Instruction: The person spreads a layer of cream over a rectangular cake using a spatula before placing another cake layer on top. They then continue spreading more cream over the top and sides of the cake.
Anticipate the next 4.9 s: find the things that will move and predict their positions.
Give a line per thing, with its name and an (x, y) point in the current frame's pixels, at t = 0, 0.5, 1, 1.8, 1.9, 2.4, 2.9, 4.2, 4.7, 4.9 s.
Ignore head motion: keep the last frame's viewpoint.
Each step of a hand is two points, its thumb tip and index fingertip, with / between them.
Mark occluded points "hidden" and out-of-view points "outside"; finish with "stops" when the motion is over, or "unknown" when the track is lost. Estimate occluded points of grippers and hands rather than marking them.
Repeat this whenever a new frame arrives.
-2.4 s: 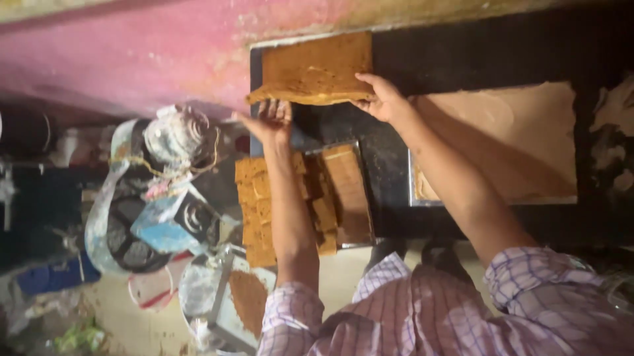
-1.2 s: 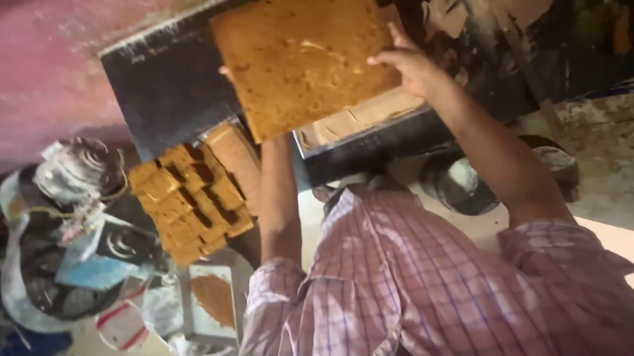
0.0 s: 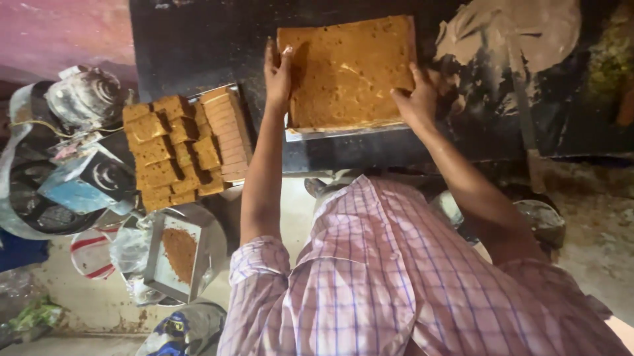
golden rectangular cake layer: (349, 74) (336, 66) (339, 50) (339, 50) (339, 50) (339, 50) (339, 50) (321, 72) (322, 73) (329, 69)
metal tray with cream-covered cake base: (349, 79) (349, 79) (349, 79) (349, 79) (349, 79) (349, 79) (349, 79) (321, 77) (322, 77) (330, 74)
left hand: (285, 50)/(271, 39) (292, 59)/(281, 35) (344, 56)/(343, 25) (369, 54)/(365, 20) (368, 54)/(364, 19) (366, 57)/(362, 24) (362, 61)/(359, 28) (288, 94)/(257, 84) (323, 101)/(302, 75) (324, 101)/(303, 75)
right hand: (395, 90)/(413, 60) (365, 103)/(376, 76) (439, 64)/(434, 65) outside/(383, 5) (369, 2)/(386, 11) (456, 85)/(491, 69) (432, 139)/(455, 114) outside outside (323, 14)/(354, 22)

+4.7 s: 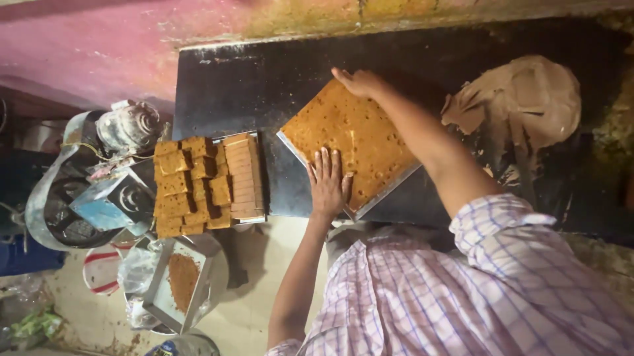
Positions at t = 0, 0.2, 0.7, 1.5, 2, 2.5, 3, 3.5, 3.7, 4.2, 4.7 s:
golden rectangular cake layer: (349, 143) (356, 140) (356, 140) (356, 140) (356, 140) (359, 149) (349, 133) (360, 130) (358, 131) (354, 123) (354, 121)
metal tray with cream-covered cake base: (349, 146) (356, 143) (356, 143) (356, 143) (356, 143) (359, 152) (350, 136) (360, 133) (357, 134) (353, 127) (354, 125)
left hand: (350, 174)/(334, 151) (350, 174)/(334, 150) (355, 178)/(340, 155) (287, 213)/(275, 195) (274, 209)/(261, 191) (289, 130)/(286, 117) (278, 124)/(279, 127) (295, 123)/(289, 108) (300, 126)/(293, 111) (300, 131)/(288, 119) (313, 132)/(294, 113)
right hand: (336, 71)/(354, 84) (356, 100)/(382, 106) (442, 155)/(464, 122) (273, 156)/(281, 142) (336, 214)/(341, 193) (435, 233)/(462, 210) (413, 139)/(422, 141) (405, 119)/(422, 101) (405, 118)/(422, 102) (397, 107)/(413, 84) (393, 107)/(410, 80)

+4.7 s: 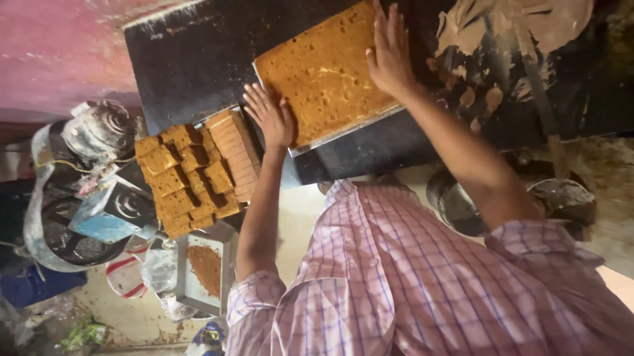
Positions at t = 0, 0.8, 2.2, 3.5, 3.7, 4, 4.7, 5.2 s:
golden rectangular cake layer: (325, 75) (338, 74) (322, 69) stops
long spatula with wooden handle: (542, 107) (542, 107) (497, 120) (512, 101) (529, 101) (584, 55) (497, 87) (428, 112)
left hand: (285, 99)/(260, 83) (344, 100)/(336, 73) (348, 98)/(332, 70) (345, 104)/(330, 77) (345, 103)/(331, 76) (344, 101)/(331, 74) (338, 102)/(325, 75) (283, 125)/(265, 104)
right hand: (363, 51)/(375, 15) (401, 109)/(404, 89) (476, 148)/(480, 137) (485, 127)/(487, 107) (501, 136)/(501, 115) (537, 104)/(544, 64) (473, 114)/(479, 93) (427, 133)/(422, 108)

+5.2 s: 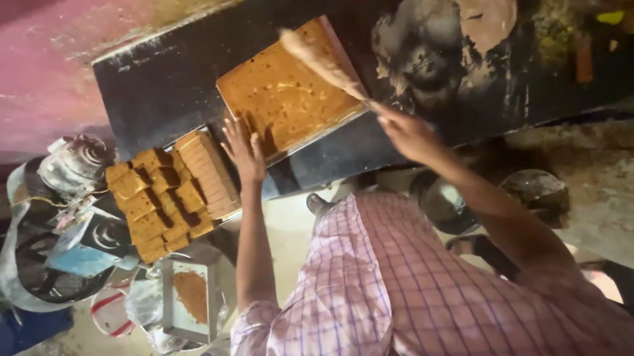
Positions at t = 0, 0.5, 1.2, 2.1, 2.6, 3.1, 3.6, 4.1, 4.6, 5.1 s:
long spatula with wooden handle: (352, 91) (335, 79) (444, 72) (431, 70) (330, 83) (306, 94) (305, 84) (346, 84) (327, 87) (316, 109)
left hand: (256, 134)/(237, 117) (271, 146)/(254, 123) (260, 121)/(236, 101) (262, 147)/(230, 134) (248, 147)/(224, 131) (243, 144)/(224, 127) (249, 145)/(230, 129) (256, 151)/(235, 135) (253, 147)/(233, 129) (253, 146)/(233, 128)
right hand: (381, 121)/(373, 100) (348, 102)/(332, 84) (455, 111)/(456, 88) (445, 104)/(442, 86) (340, 108)/(335, 101) (320, 121)/(314, 106) (316, 111)/(312, 103) (360, 110)/(349, 93) (340, 103)/(332, 84) (335, 136)/(331, 128)

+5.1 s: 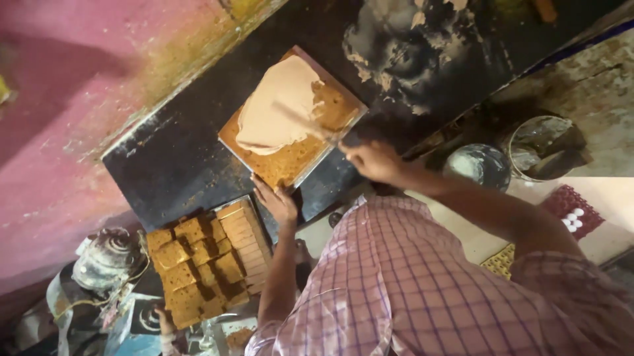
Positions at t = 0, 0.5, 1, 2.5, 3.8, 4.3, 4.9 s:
long spatula with wooden handle: (327, 136) (473, 64) (483, 47) (306, 130) (363, 80) (326, 149) (299, 156)
left hand: (277, 187)/(254, 176) (286, 182)/(256, 176) (292, 185)/(261, 179) (289, 186)/(264, 172) (295, 187)/(265, 175) (302, 191)/(265, 175) (299, 179)/(269, 163)
right hand: (352, 155)/(345, 149) (469, 81)/(473, 67) (483, 45)/(485, 30) (327, 151)/(315, 137) (379, 90)/(370, 83) (355, 155)/(340, 150) (325, 173)/(313, 160)

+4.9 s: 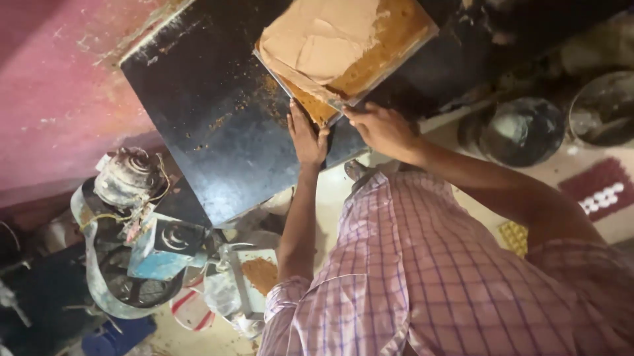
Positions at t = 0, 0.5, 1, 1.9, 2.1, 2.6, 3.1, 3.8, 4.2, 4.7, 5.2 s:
long spatula with wooden handle: (332, 100) (385, 57) (346, 76) (387, 91) (448, 35) outside outside (435, 49) (361, 90) (369, 94) (393, 92)
left hand: (327, 127)/(295, 105) (323, 128)/(293, 106) (325, 126)/(294, 105) (347, 130)/(299, 106) (345, 129)/(296, 109) (335, 122)/(283, 110) (339, 125)/(289, 112) (331, 118)/(278, 108) (327, 119)/(282, 108) (323, 118)/(280, 106) (328, 122)/(291, 109)
right hand: (359, 123)/(347, 107) (396, 88)/(391, 78) (353, 97)/(347, 95) (395, 105)/(390, 91) (455, 66)/(454, 43) outside outside (453, 57)/(435, 48) (386, 109)/(379, 102) (391, 121)/(385, 113) (411, 113)/(405, 102)

